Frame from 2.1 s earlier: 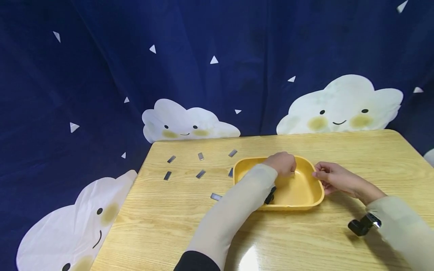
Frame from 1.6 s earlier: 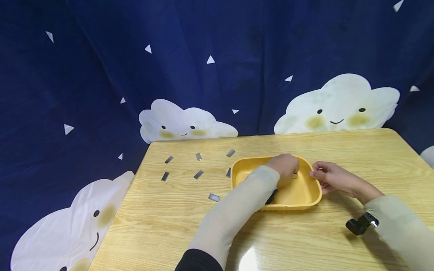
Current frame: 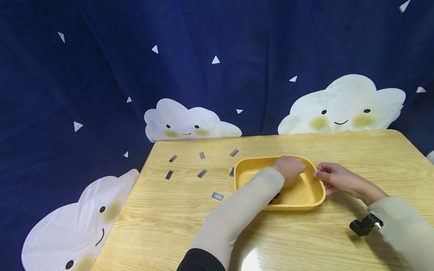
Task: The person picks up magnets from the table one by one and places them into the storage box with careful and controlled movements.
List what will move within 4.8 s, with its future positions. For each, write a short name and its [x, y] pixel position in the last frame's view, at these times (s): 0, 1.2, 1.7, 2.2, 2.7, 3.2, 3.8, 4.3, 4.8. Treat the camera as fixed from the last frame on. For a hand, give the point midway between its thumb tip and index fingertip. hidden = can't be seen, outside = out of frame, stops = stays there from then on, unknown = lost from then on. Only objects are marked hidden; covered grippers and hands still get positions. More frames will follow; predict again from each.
left hand: [297, 174] [286, 163] [275, 159] [254, 158] [234, 164] [211, 179] [210, 193] [218, 195] [223, 198]

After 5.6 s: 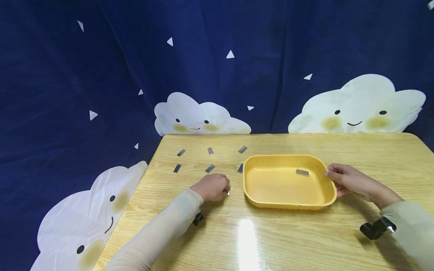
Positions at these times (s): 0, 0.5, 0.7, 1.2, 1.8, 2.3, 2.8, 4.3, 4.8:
small rectangular silver magnet: [228, 193] [226, 192] [226, 192] [225, 191] [226, 175] [246, 164] [259, 165] [280, 165] [288, 160]
left hand: [226, 194] [224, 193] [224, 193] [223, 192] [228, 176] [248, 165] [260, 166] [277, 165] [286, 160]

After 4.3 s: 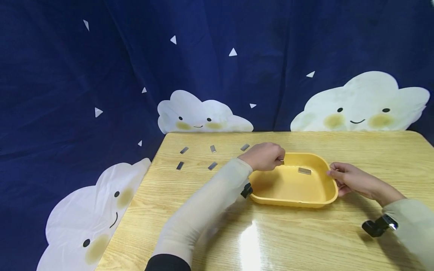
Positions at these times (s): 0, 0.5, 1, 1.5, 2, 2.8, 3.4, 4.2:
small rectangular silver magnet: [281, 161] [290, 157] [290, 161] [287, 167] [285, 171] [284, 175] stops
left hand: [279, 162] [288, 157] [287, 162] [285, 165] [283, 166] [279, 171] stops

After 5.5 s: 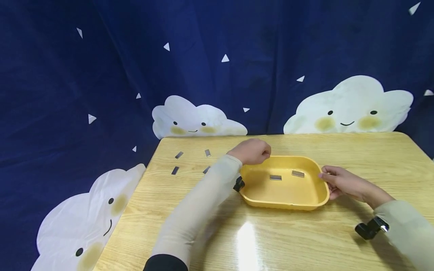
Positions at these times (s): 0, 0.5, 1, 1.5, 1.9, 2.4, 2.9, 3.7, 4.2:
left hand: [266, 156] [243, 150] [210, 146] [198, 152] [182, 162] [176, 171] [177, 171] [176, 171] [174, 168]

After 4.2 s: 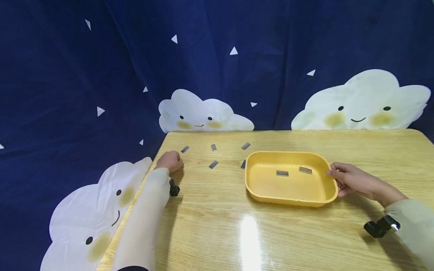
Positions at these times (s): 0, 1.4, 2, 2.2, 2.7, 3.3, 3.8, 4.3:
small rectangular silver magnet: hidden [218, 143] [239, 144] [247, 145] [263, 153] [282, 160] [295, 168] [301, 168]
left hand: [180, 162] [219, 147] [239, 148] [246, 149] [261, 156] [279, 160] [291, 165] [299, 169]

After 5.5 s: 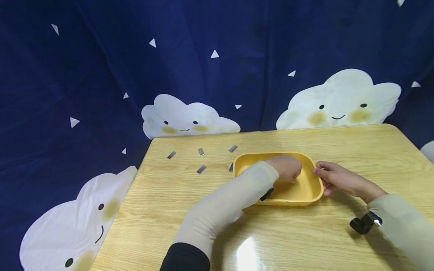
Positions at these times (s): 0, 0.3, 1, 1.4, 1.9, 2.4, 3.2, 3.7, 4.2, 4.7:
left hand: [294, 181] [294, 182] [296, 182] [297, 185] [295, 180] [293, 171] [271, 157] [248, 150] [228, 153] [217, 157]

